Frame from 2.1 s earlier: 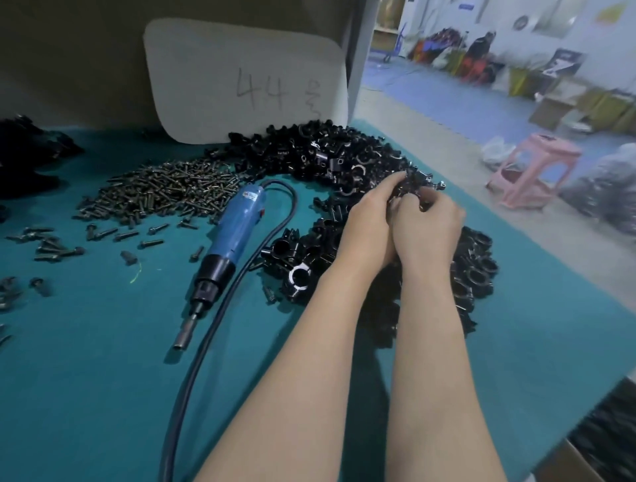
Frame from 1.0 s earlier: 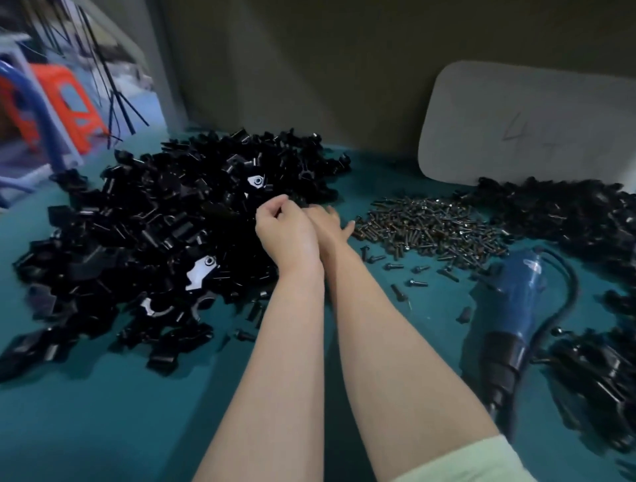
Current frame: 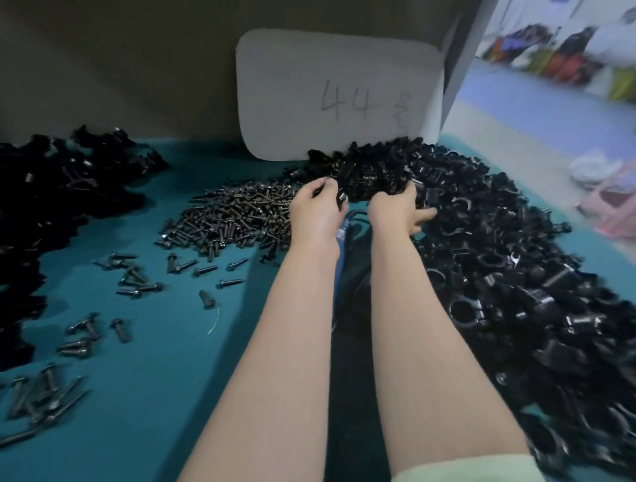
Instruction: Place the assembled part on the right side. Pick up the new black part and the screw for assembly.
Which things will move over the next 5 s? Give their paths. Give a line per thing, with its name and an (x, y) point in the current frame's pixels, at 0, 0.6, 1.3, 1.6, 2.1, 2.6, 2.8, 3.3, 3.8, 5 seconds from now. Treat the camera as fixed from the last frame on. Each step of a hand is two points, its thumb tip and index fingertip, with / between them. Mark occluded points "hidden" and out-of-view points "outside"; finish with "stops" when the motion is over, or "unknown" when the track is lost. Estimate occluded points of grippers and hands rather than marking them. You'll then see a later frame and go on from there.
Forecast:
black clamp bracket half: (334, 195) (328, 182) (198, 261) (192, 265) (197, 265) (197, 265) (203, 261) (195, 264) (194, 258) (211, 259)
black clamp cap half: hidden (416, 190) (276, 241) (250, 264) (244, 267) (258, 247) (245, 254) (231, 247) (237, 246) (219, 257)
left hand: (332, 184)/(337, 183) (337, 186)/(337, 183) (215, 249)/(211, 246) (204, 261)/(183, 236) (187, 263)/(179, 283) (213, 259)/(202, 257) (208, 251)/(213, 243) (205, 252)/(227, 244) (192, 251)/(205, 249) (220, 257)/(216, 230)
right hand: (383, 203)/(406, 184) (397, 203)/(403, 211) (278, 228)/(267, 232) (248, 242)/(236, 246) (241, 251)/(225, 254) (268, 230)/(249, 245) (249, 230)/(231, 235) (230, 241)/(213, 254) (229, 242)/(224, 251) (201, 239)/(227, 238)

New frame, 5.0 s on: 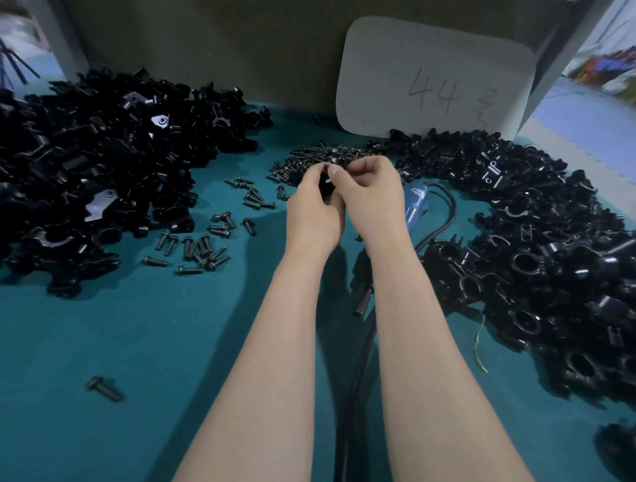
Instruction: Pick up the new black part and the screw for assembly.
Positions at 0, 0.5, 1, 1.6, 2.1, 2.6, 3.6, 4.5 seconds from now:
black clamp bracket half: (326, 185) (324, 184) (323, 183) (268, 178) (283, 180) (295, 193) (310, 190) (311, 191)
black clamp cap half: (339, 180) (335, 177) (334, 176) (286, 186) (300, 191) (305, 193) (319, 188) (321, 189)
dark metal screw: hidden hidden hidden (324, 216) (327, 212) (342, 159) (322, 177) (324, 180)
left hand: (336, 183)/(333, 164) (329, 195)/(332, 169) (329, 191)/(331, 165) (283, 169)/(284, 173) (299, 175)/(299, 181) (310, 183)/(310, 187) (324, 186)/(314, 193) (323, 185)/(304, 188)
right hand: (331, 163)/(347, 167) (323, 181)/(335, 163) (324, 180)/(337, 164) (337, 204)/(324, 188) (334, 227)/(328, 217) (341, 165)/(340, 157) (326, 173)/(324, 172) (328, 170)/(328, 178)

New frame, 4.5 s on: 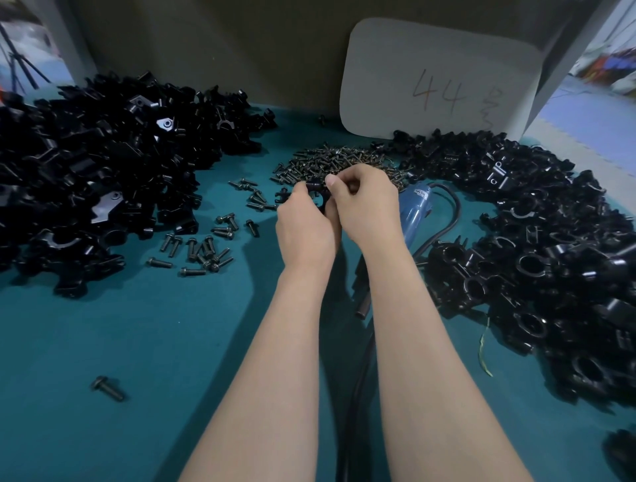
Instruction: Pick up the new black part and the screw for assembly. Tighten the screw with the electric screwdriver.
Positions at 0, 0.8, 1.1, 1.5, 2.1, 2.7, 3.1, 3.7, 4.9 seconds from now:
blue electric screwdriver: (408, 225) (408, 225) (408, 225) (408, 225) (408, 225) (408, 225) (408, 225) (408, 225) (414, 176)
black clamp bracket half: (314, 193) (273, 190) (273, 191) (289, 195) (291, 187) (296, 184) (296, 190) (297, 186) (275, 191)
black clamp cap half: (324, 191) (292, 196) (284, 197) (297, 197) (307, 188) (308, 180) (315, 192) (315, 192) (286, 190)
dark metal screw: (327, 182) hidden hidden hidden hidden (306, 172) (304, 172) (301, 171) (279, 180)
dark metal screw: hidden hidden (310, 218) (324, 190) (316, 189) (326, 189) (324, 194) (325, 196) (296, 195)
left hand: (326, 187)/(307, 190) (291, 183)/(288, 188) (281, 181)/(284, 186) (293, 179)/(298, 188) (311, 180)/(311, 179) (316, 175)/(315, 182) (314, 183)/(315, 184) (312, 177)/(314, 184) (286, 184)/(288, 192)
right hand: (331, 172)/(331, 180) (328, 196)/(321, 188) (311, 225)/(308, 218) (329, 189)/(322, 184) (321, 186)/(314, 183) (327, 180)/(325, 192) (328, 181)/(324, 200) (344, 170)/(341, 193) (431, 146)/(429, 158)

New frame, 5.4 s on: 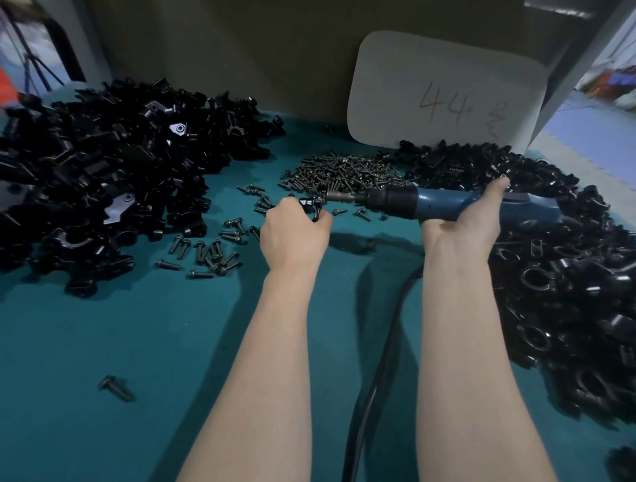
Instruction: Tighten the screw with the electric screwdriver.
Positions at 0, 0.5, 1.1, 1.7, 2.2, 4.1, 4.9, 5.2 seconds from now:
blue electric screwdriver: (430, 196) (436, 203) (433, 201) (432, 197) (430, 198) (440, 181) (446, 166) (444, 167)
black clamp bracket half: (306, 207) (304, 209) (304, 211) (306, 210) (305, 210) (284, 200) stops
black clamp cap half: (315, 207) (311, 210) (311, 212) (312, 211) (310, 212) (295, 198) stops
dark metal screw: (320, 200) (313, 205) (313, 207) (313, 206) (310, 206) (292, 188) stops
left hand: (318, 206)/(303, 220) (315, 211)/(298, 224) (312, 216)/(299, 226) (314, 213)/(298, 226) (313, 213)/(300, 226) (297, 190)/(298, 201) (296, 196)/(299, 205) (293, 196)/(298, 205)

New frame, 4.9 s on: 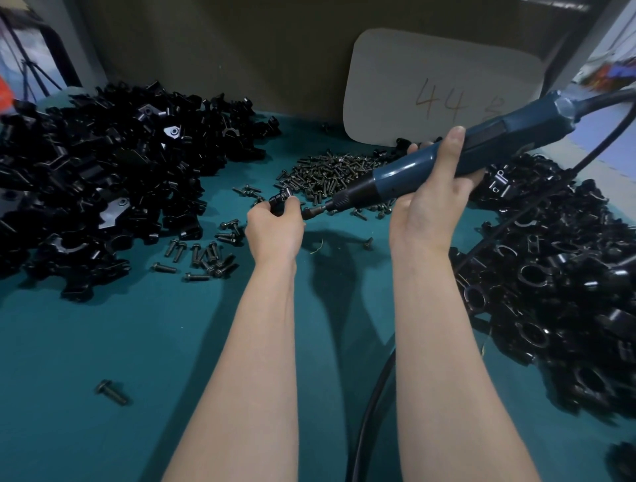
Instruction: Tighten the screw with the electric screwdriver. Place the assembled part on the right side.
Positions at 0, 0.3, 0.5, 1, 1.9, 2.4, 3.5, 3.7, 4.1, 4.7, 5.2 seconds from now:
blue electric screwdriver: (437, 164) (436, 164) (434, 162) (429, 157) (409, 214) (398, 237) (395, 273) stops
black clamp bracket half: (278, 204) (278, 203) (278, 203) (280, 206) (289, 202) (324, 197) (561, 209) hidden hidden hidden hidden
black clamp cap half: (289, 201) (288, 200) (288, 200) (291, 203) (299, 200) (335, 196) (575, 208) hidden hidden hidden hidden
left hand: (291, 196)/(295, 206) (288, 197)/(293, 206) (287, 197)/(290, 208) (289, 198)/(291, 210) (306, 199)/(309, 203) (340, 190)/(331, 185) (566, 202)/(559, 199) (442, 176)/(452, 168) (173, 167)/(175, 154) (158, 156)/(156, 136) (371, 160)/(380, 147)
right hand: (448, 135)/(465, 138) (448, 136)/(468, 140) (449, 134)/(469, 137) (443, 132)/(465, 135) (400, 182)/(458, 170) (390, 235)/(406, 221) (615, 199)/(608, 178) (490, 170)/(482, 156) (218, 188)/(213, 170) (216, 216)/(208, 214) (371, 141)/(372, 153)

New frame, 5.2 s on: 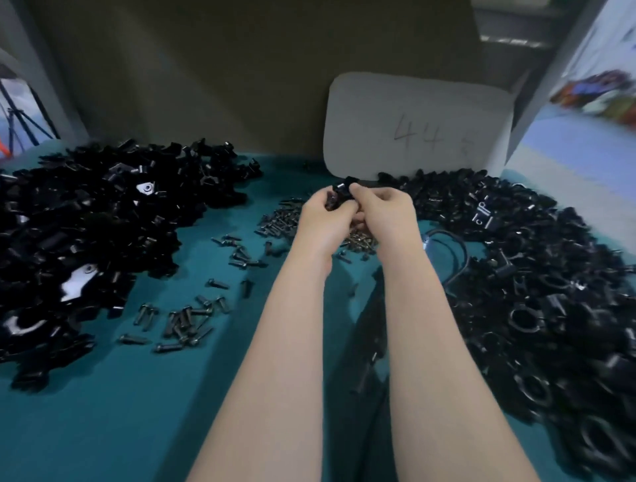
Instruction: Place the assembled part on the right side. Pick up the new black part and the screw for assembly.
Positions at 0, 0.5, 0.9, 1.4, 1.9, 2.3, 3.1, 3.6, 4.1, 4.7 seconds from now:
black clamp bracket half: (341, 193) (359, 194) (366, 194) (367, 194) (333, 220) (298, 244) (311, 236) (306, 235) (300, 231) (305, 221)
black clamp cap half: hidden hidden hidden hidden (371, 205) (333, 240) (332, 232) (331, 230) (320, 229) (319, 220)
left hand: (350, 205)/(358, 193) (366, 194)/(364, 190) (365, 203)/(366, 189) (361, 202)/(363, 194) (333, 203)/(331, 206) (286, 221)/(300, 225) (311, 232)/(314, 233) (312, 225)/(317, 235) (303, 237)/(300, 220) (301, 228)/(311, 209)
right hand: (348, 187)/(350, 200) (386, 218)/(401, 220) (387, 220)/(399, 218) (392, 212)/(405, 210) (360, 205)/(363, 205) (334, 229)/(324, 238) (338, 233)/(327, 223) (337, 233)/(327, 212) (331, 226)/(316, 210) (332, 215)/(324, 198)

